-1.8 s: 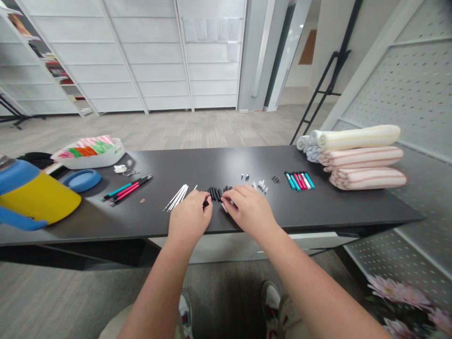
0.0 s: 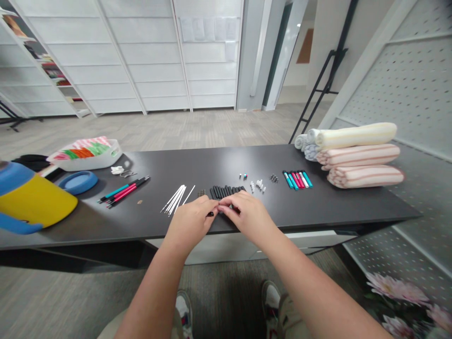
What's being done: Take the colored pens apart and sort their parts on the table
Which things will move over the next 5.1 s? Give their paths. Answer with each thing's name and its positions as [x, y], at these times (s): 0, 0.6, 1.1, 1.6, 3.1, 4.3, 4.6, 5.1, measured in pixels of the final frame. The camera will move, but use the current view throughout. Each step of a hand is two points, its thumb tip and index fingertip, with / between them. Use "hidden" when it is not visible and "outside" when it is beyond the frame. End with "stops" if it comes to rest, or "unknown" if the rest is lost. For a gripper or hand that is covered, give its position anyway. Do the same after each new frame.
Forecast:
left hand: [213, 209]/[217, 208] [217, 208]/[219, 206] [219, 208]/[218, 208] [219, 209]/[219, 208] [221, 211]/[220, 209] stops
right hand: [221, 207]/[220, 208] [254, 191]/[253, 191] [274, 192]/[271, 193] [271, 192]/[271, 189] [242, 201]/[240, 200] [260, 199]/[259, 200] [260, 199]/[259, 201] [263, 201]/[260, 204]

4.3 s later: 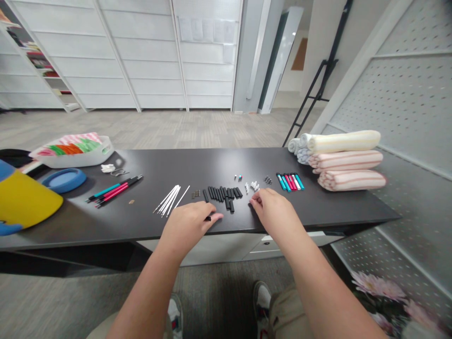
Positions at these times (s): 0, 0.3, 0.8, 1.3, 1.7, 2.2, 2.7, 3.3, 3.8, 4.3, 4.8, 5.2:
white pen with black grip: [208, 218] [208, 219] [207, 219] [207, 218] [207, 217] [204, 217] [185, 200] [198, 194] [206, 199] [211, 207] [223, 206] [226, 206]
left hand: [219, 216]/[213, 214] [219, 215]/[213, 214] [218, 214]/[212, 214] [217, 213]/[213, 213] [216, 212]/[212, 213] [214, 209]/[214, 209] [184, 193]/[192, 189] [201, 196]/[209, 190] [206, 199]/[207, 196] [207, 200]/[209, 203] [221, 210]/[220, 215] [220, 208]/[213, 229]
right hand: [254, 200]/[254, 201] [254, 200]/[253, 203] [257, 203]/[255, 205] [255, 220]/[256, 219] [249, 212]/[249, 202] [246, 202]/[246, 196] [227, 186]/[227, 192] [221, 201]/[219, 205] [215, 205]/[213, 208] [218, 208]/[223, 219] [232, 190]/[241, 212] [232, 192]/[241, 213]

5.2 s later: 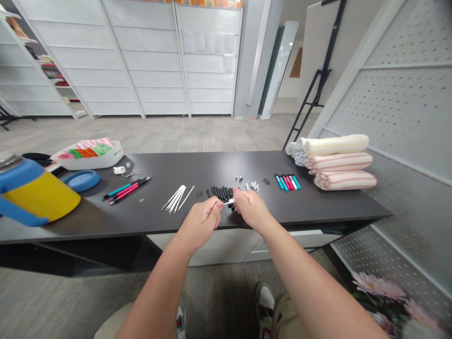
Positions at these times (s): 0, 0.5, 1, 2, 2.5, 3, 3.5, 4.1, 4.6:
white pen with black grip: [228, 202] [225, 203] [225, 200] [225, 201] [225, 202] [217, 199] stops
left hand: [223, 203]/[217, 222] [221, 196]/[210, 219] [220, 204]/[221, 202] [217, 199]/[215, 219] [221, 205]/[215, 214] [212, 192]/[203, 213] stops
right hand: [234, 189]/[241, 209] [233, 191]/[241, 211] [233, 186]/[241, 207] [231, 187]/[240, 208] [231, 187]/[240, 207] [225, 196]/[227, 207] [228, 197]/[226, 208] stops

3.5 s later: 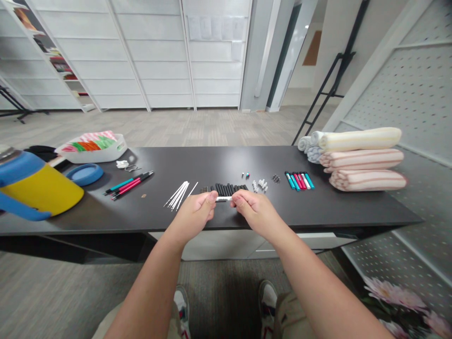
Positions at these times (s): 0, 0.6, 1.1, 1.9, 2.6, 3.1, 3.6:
left hand: [217, 192]/[207, 212] [215, 191]/[206, 211] [215, 192]/[206, 211] [218, 194]/[210, 215] [218, 194]/[210, 214] [215, 189]/[206, 210] [225, 204]/[213, 209]
right hand: [233, 197]/[231, 208] [233, 199]/[229, 207] [233, 200]/[229, 207] [230, 202]/[230, 203] [229, 202]/[227, 203] [233, 202]/[229, 194] [234, 198]/[230, 196]

